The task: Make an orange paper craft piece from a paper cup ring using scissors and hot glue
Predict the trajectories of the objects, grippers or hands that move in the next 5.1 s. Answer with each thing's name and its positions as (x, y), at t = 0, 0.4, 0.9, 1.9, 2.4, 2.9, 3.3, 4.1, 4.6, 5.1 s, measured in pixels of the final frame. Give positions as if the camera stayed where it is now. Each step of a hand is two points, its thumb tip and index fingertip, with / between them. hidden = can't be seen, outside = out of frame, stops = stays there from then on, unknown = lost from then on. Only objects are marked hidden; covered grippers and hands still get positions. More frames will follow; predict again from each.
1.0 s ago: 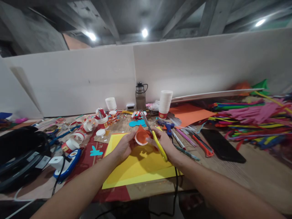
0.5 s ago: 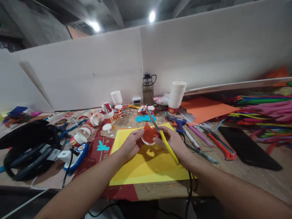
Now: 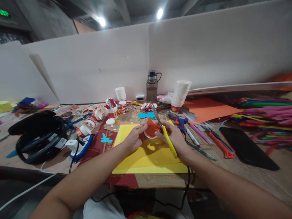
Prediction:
paper cup ring with orange paper: (151, 130) (154, 127) (152, 126) (153, 128) (153, 129) (153, 130) (150, 126) (145, 122) (142, 118) (144, 119)
yellow-handled scissors: (165, 131) (166, 131) (170, 128) (166, 131) (167, 132) (166, 133) (170, 132) (164, 132) stops
left hand: (148, 124)/(152, 125) (150, 121)/(153, 122) (148, 120)/(151, 120) (150, 123)/(152, 123) (150, 123)/(152, 125) (150, 123)/(153, 124) (146, 120)/(149, 122) (144, 116)/(144, 118) (141, 113)/(142, 115) (141, 113)/(143, 113)
right hand: (154, 133)/(155, 123) (156, 132)/(158, 121) (160, 126)/(161, 119) (157, 131)/(157, 122) (155, 132)/(155, 123) (155, 133)/(155, 123) (157, 130)/(159, 122) (154, 130)/(155, 123) (154, 129)/(155, 125) (154, 131)/(155, 127)

